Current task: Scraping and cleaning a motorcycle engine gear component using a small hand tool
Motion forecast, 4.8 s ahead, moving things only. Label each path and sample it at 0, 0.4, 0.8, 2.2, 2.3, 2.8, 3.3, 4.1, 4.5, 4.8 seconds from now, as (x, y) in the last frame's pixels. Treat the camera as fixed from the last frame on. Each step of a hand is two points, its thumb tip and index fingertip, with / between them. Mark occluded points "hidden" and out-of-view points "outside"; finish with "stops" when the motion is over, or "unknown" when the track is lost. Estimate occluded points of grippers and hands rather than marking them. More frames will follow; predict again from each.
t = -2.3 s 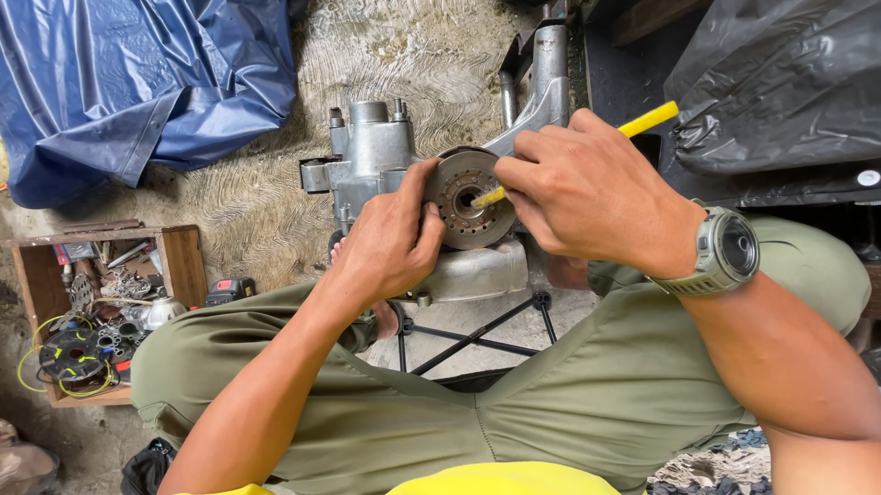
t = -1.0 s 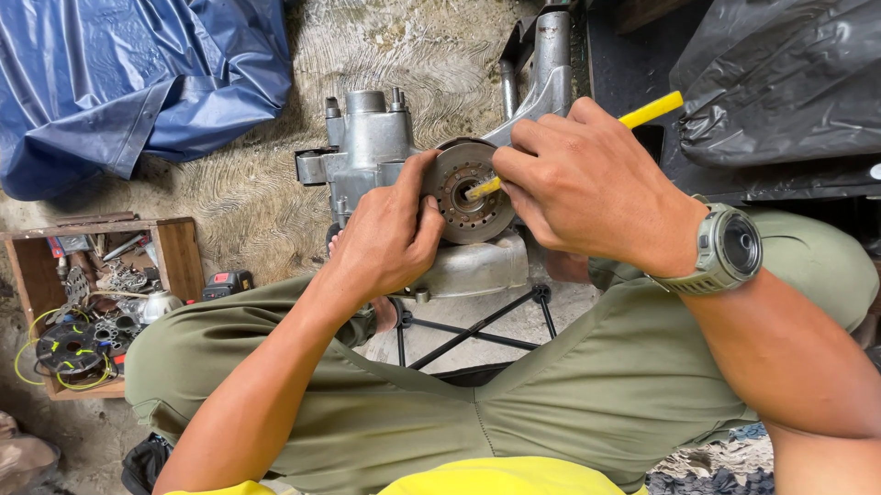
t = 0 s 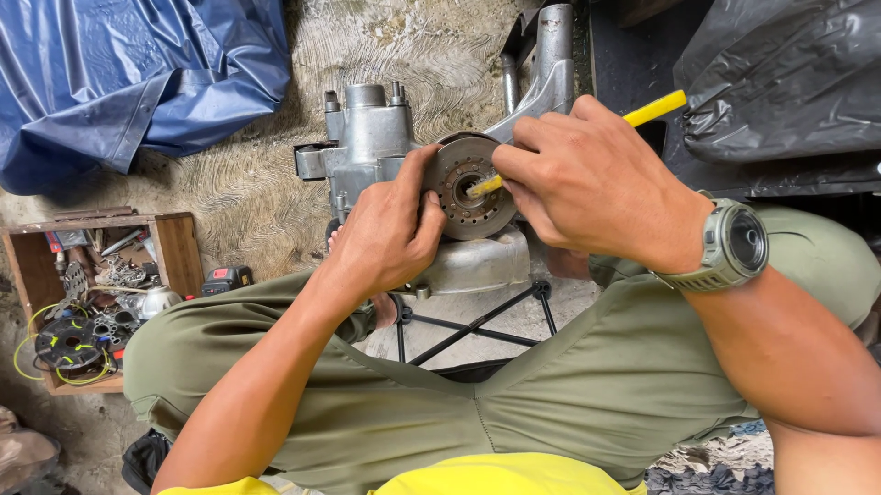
yellow-handled scraping tool: (650, 111) (649, 111) (656, 109) (645, 116) (634, 122) (636, 121) (623, 128) stops
right hand: (509, 178)/(530, 177) (507, 175)/(528, 175) (510, 172)/(534, 174) (498, 176)/(521, 177) (494, 181)/(517, 181) (493, 178)/(515, 178) (484, 183)/(511, 187) (487, 186)/(512, 190) stops

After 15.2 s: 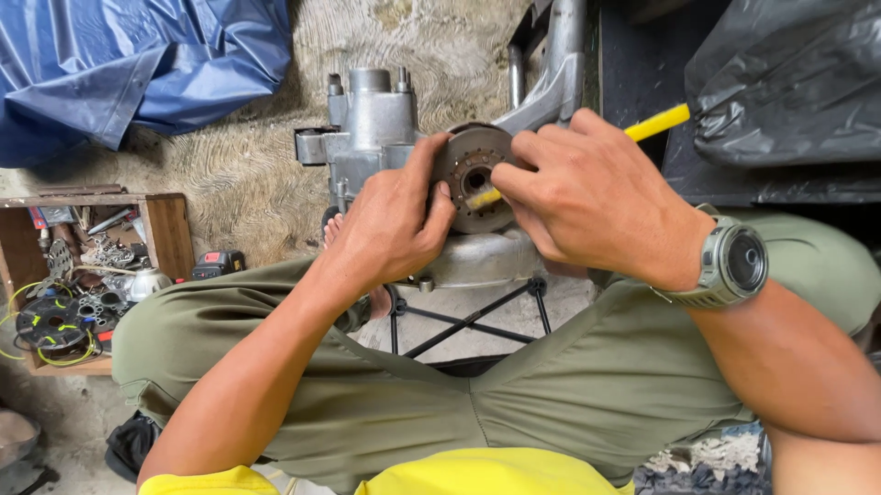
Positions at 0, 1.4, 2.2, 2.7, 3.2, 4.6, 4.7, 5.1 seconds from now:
left hand: (445, 187)/(448, 139) (445, 199)/(450, 157) (444, 195)/(451, 152) stops

